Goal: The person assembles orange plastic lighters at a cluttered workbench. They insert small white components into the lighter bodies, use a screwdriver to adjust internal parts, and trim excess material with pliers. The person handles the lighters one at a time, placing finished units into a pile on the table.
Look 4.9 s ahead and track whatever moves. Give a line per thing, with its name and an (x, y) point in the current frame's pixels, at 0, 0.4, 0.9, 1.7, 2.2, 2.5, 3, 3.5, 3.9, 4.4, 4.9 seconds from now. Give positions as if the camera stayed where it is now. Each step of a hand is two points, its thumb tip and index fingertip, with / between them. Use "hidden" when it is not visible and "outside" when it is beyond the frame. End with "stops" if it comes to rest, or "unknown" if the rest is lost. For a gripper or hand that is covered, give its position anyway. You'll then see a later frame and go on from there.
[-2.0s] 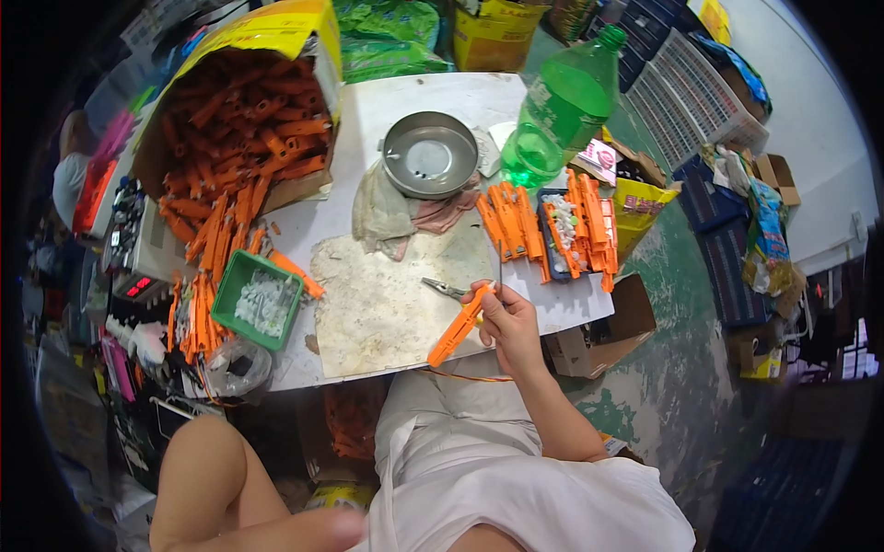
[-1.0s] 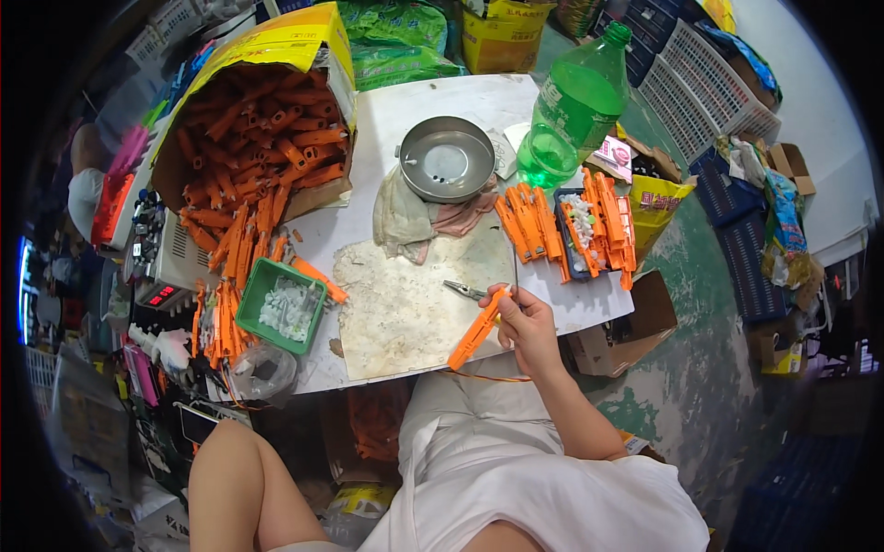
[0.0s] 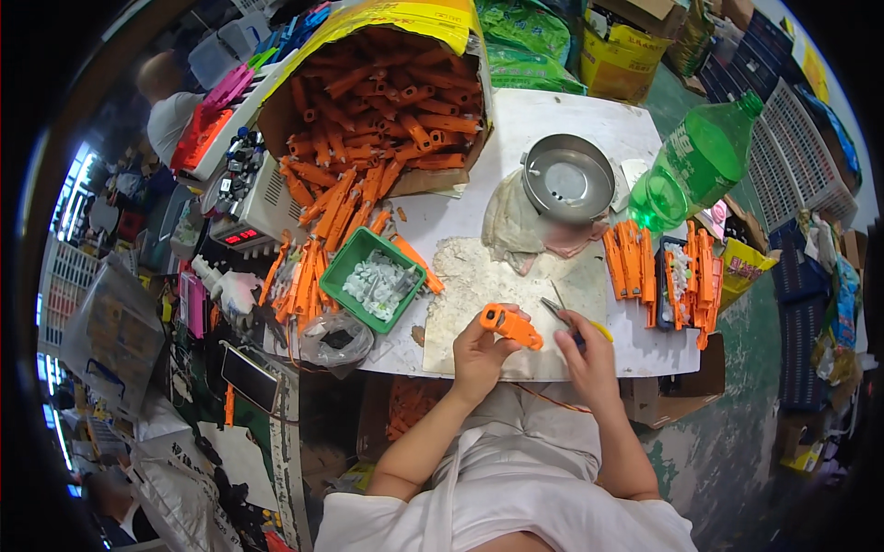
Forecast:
orange lighter body: (511, 326) (507, 331) (507, 332) (513, 334) (515, 329) (515, 331) (512, 334) (512, 334) (513, 333) (510, 339) (515, 344)
small blue-handled screwdriver: (568, 315) (555, 337) (557, 343) (563, 345) (566, 344) (566, 342) (562, 346) (560, 350) stops
right hand: (562, 332)/(556, 318) (577, 361)/(571, 338) (586, 372)/(574, 345) (584, 370)/(573, 346) (579, 367)/(577, 346) (581, 363)/(578, 344) (577, 369)/(575, 348) (575, 375)/(569, 351) (570, 372)/(566, 352) (567, 370)/(560, 356) (576, 368)/(569, 363)

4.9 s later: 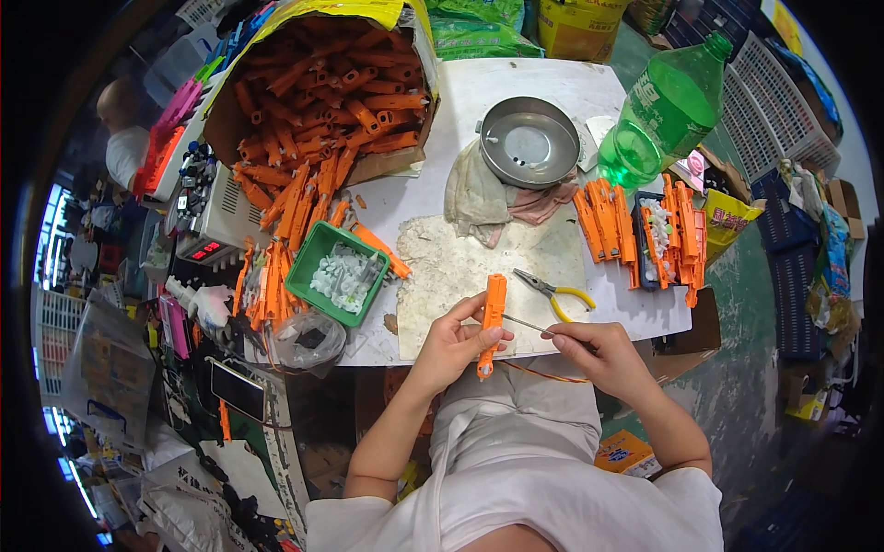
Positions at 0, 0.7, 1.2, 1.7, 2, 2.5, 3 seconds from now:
orange lighter body: (492, 322) (488, 324) (483, 311) (478, 313) (474, 299) (479, 301) (459, 291)
small blue-handled screwdriver: (533, 327) (528, 331) (527, 345) (520, 347) (521, 344) (520, 341) (538, 248)
left hand: (500, 330)/(495, 295) (495, 326)/(489, 296) (493, 318)/(484, 283) (490, 317)/(482, 290) (482, 301)/(476, 275) (485, 306)/(481, 281) (466, 301)/(455, 271)
right hand: (558, 341)/(550, 336) (553, 355)/(544, 335) (548, 360)/(543, 349) (551, 367)/(542, 348) (549, 363)/(540, 346) (554, 360)/(546, 347) (499, 305)/(499, 278)

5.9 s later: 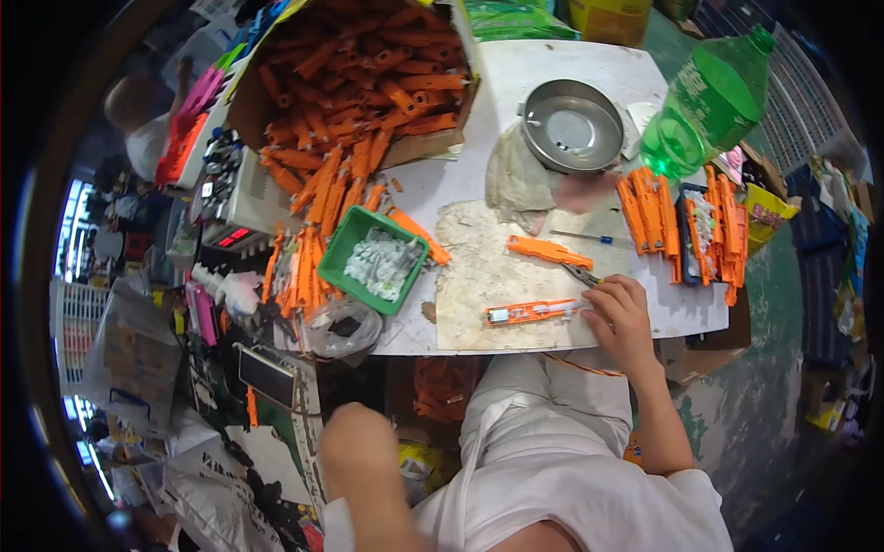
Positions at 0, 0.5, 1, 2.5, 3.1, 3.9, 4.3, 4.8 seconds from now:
small white lighter component: hidden (583, 311) (592, 296) (555, 355) (552, 363) hidden hidden hidden
right hand: (586, 317)/(590, 297) (586, 315)/(593, 303) (596, 298)/(602, 291) (556, 361)/(563, 349) (554, 369)/(562, 354) (552, 319)/(549, 307) stops

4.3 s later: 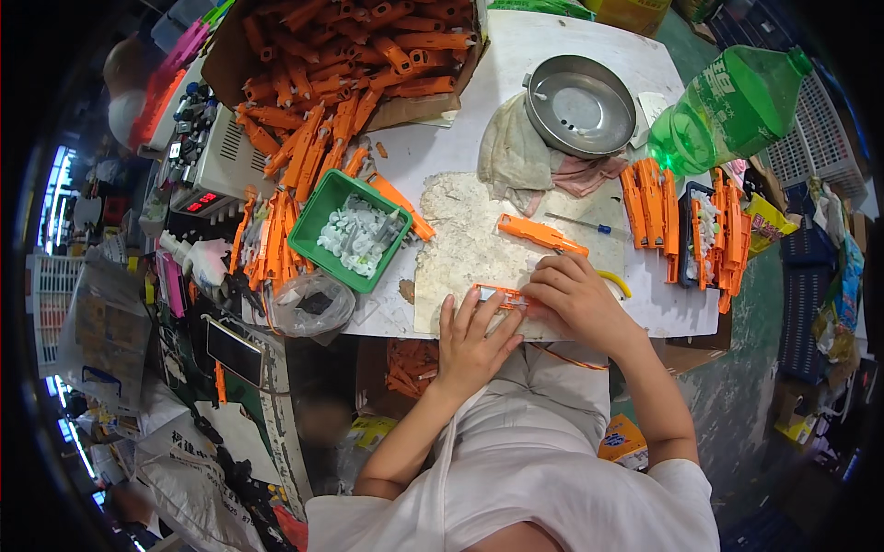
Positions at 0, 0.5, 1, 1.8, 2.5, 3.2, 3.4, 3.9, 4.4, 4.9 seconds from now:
small white lighter component: hidden hidden hidden hidden hidden hidden hidden (519, 336) (525, 360) (598, 352)
left hand: (518, 337)/(519, 312) (514, 337)/(519, 315) (509, 337)/(518, 316) (489, 320)/(480, 289) (485, 315)/(486, 292) (496, 307)/(499, 292) (496, 306)/(500, 292) (506, 341)/(509, 328) (514, 362)/(515, 350) (580, 376)/(593, 367)
right hand: (536, 314)/(530, 291) (532, 313)/(526, 297) (526, 326)/(520, 306) (781, 499)/(766, 527) (513, 318)/(517, 293) (512, 317)/(517, 293) (509, 317)/(516, 292) (514, 347)/(523, 326) (517, 374)/(526, 349) (606, 359)/(606, 353)

